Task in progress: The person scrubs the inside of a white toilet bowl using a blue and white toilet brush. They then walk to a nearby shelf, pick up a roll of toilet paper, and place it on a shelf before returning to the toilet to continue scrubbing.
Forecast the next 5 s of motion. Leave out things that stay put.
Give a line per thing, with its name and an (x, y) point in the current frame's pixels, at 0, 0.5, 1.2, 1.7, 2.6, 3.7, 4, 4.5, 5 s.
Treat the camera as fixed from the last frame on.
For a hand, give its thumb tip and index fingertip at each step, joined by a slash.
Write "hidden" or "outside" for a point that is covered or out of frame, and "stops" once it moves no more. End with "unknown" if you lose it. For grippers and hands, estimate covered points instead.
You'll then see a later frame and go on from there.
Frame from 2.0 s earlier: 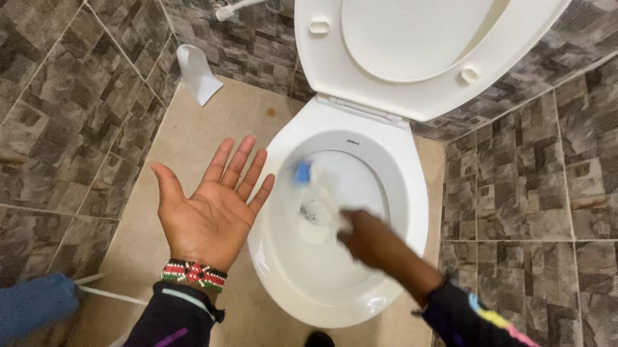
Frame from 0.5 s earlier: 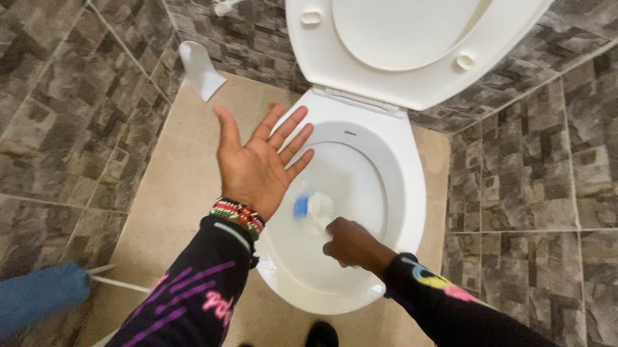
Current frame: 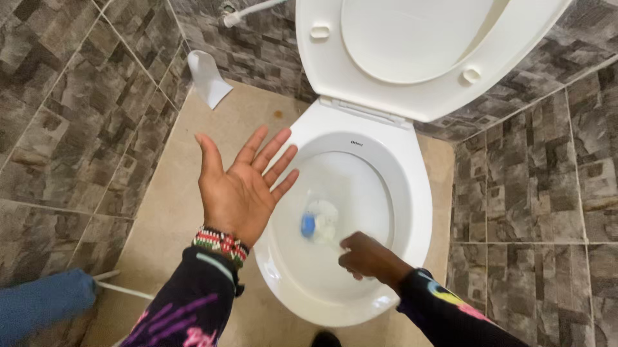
blue and white toilet brush: (328, 239) (315, 215) (328, 213) (320, 243) (314, 232) (314, 215) (312, 220) (316, 210) (306, 222)
left hand: (192, 136)/(266, 130) (150, 192)/(232, 176) (123, 198)/(210, 181) (157, 198)/(226, 180) (194, 144)/(259, 136) (197, 154)/(261, 140) (190, 160)/(252, 142) (195, 164)/(259, 150) (176, 174)/(241, 153)
right hand: (347, 262)/(347, 245) (335, 264)/(336, 232) (352, 225)/(354, 223) (345, 279)/(336, 257) (334, 259)/(338, 256) (328, 233)/(324, 220) (349, 238)/(335, 225) (333, 244)/(334, 248) (338, 236)/(325, 228)

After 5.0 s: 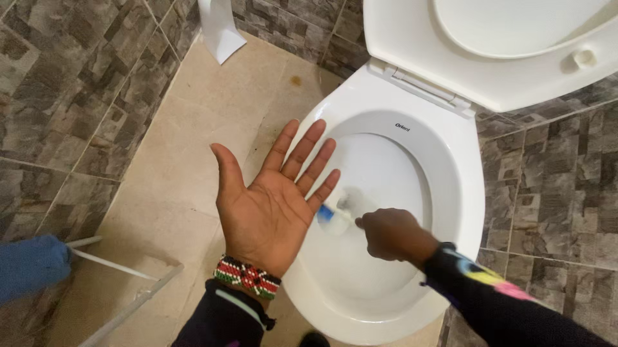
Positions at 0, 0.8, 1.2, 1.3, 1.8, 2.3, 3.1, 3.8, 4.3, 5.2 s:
blue and white toilet brush: (344, 216) (366, 179) (374, 184) (370, 191) (373, 208) (378, 201) (378, 217) (371, 195) (375, 210) (366, 210)
left hand: (208, 145)/(298, 123) (201, 137)/(293, 126) (271, 82)/(344, 85) (281, 76)/(348, 80) (274, 88)/(339, 92) (271, 102)/(333, 107) (214, 124)/(286, 116) (211, 142)/(285, 134) (207, 145)/(281, 135) (190, 162)/(266, 144)
right hand: (387, 239)/(365, 226) (408, 161)/(400, 165) (440, 134)/(431, 151) (437, 126)/(426, 143) (427, 157)/(420, 171) (405, 150)/(405, 167) (431, 177)/(426, 190) (385, 175)/(377, 184) (420, 178)/(412, 188) (406, 183)/(395, 192)

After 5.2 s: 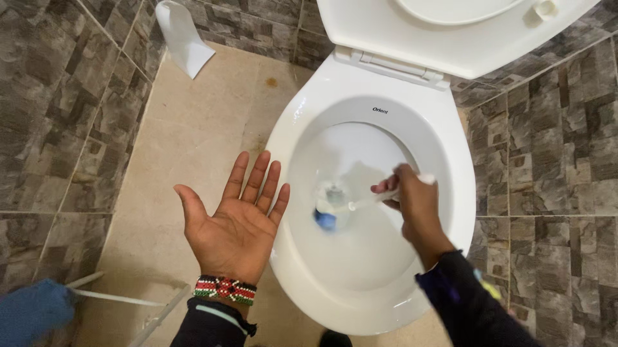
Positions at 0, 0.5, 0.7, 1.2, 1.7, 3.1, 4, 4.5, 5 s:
blue and white toilet brush: (361, 202) (344, 199) (362, 198) (362, 188) (368, 191) (381, 259) (387, 230) (408, 209) (387, 213)
left hand: (170, 185)/(246, 156) (181, 188)/(258, 161) (183, 192)/(260, 163) (205, 143)/(280, 115) (191, 137)/(269, 107) (173, 164)/(264, 123) (279, 153)/(311, 160) (233, 160)/(247, 154) (310, 208)/(330, 228)
right hand: (396, 171)/(388, 182) (332, 199)/(336, 198) (377, 139)/(374, 157) (395, 129)/(388, 140) (412, 139)/(403, 147) (425, 218)/(418, 237) (398, 205)/(402, 228) (387, 276)/(395, 281) (399, 204)/(394, 213)

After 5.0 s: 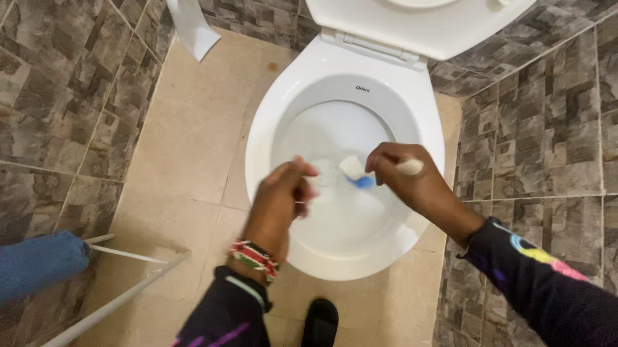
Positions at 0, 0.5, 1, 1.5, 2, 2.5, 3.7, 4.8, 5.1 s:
blue and white toilet brush: (365, 171) (369, 178) (332, 191) (326, 176) (318, 159) (387, 156) (335, 203) (352, 193) (373, 210)
left hand: (296, 162)/(314, 181) (375, 187)/(362, 156) (400, 199)/(387, 198) (397, 181)/(384, 179) (388, 163)/(378, 162) (381, 163)/(369, 169) (406, 204)/(398, 211) (400, 214)/(397, 213) (430, 189)/(423, 199)
right hand: (375, 162)/(371, 171) (381, 136)/(374, 150) (442, 135)/(413, 155) (457, 139)/(439, 147) (447, 126)/(431, 133) (429, 110)/(408, 120) (443, 149)/(427, 164) (427, 184)/(410, 198) (456, 143)/(444, 169)

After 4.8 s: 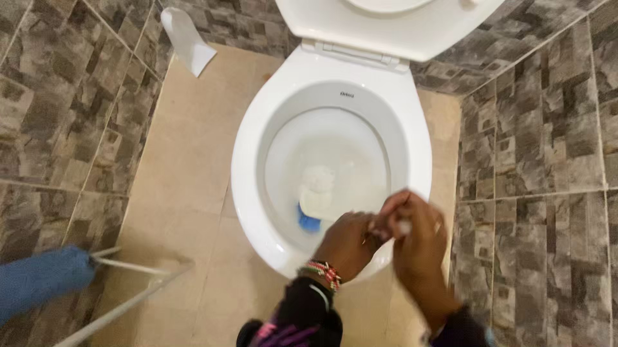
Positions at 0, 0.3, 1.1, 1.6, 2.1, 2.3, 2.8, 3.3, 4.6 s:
blue and white toilet brush: (326, 216) (347, 235) (335, 237) (314, 189) (377, 181) (386, 180) (347, 156) (326, 177) (312, 232)
left hand: (380, 237)/(378, 235) (411, 210)/(405, 220) (418, 241)/(402, 244) (366, 232)/(358, 225) (399, 236)/(406, 237) (412, 225)/(416, 224) (381, 186)/(384, 185) (366, 225)/(361, 220) (363, 246)/(355, 242)
right hand: (402, 207)/(384, 223) (428, 165)/(417, 193) (468, 201)/(456, 217) (384, 245)/(384, 229) (396, 220)/(396, 229) (421, 227)/(424, 236) (390, 192)/(400, 197) (377, 246)/(377, 241) (381, 261)/(382, 256)

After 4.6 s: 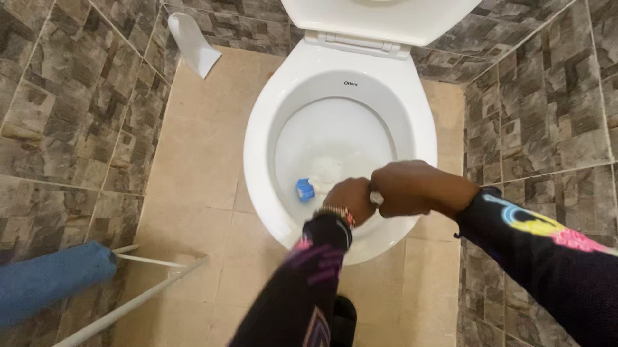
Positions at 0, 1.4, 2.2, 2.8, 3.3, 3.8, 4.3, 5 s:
blue and white toilet brush: (323, 190) (355, 199) (383, 126) (370, 134) (310, 133) (341, 159) (343, 183) (328, 157)
left hand: (374, 199)/(367, 197) (414, 164)/(415, 165) (413, 168)/(409, 154) (406, 166)/(397, 161) (377, 141)/(367, 137) (294, 101)/(312, 61) (262, 73)/(270, 104) (247, 85)/(253, 125)
right hand: (389, 205)/(390, 202) (441, 86)/(411, 119) (405, 208)/(408, 209) (397, 157)/(393, 175) (410, 112)/(394, 121) (360, 178)/(363, 180) (379, 201)/(369, 191) (335, 168)/(344, 176)

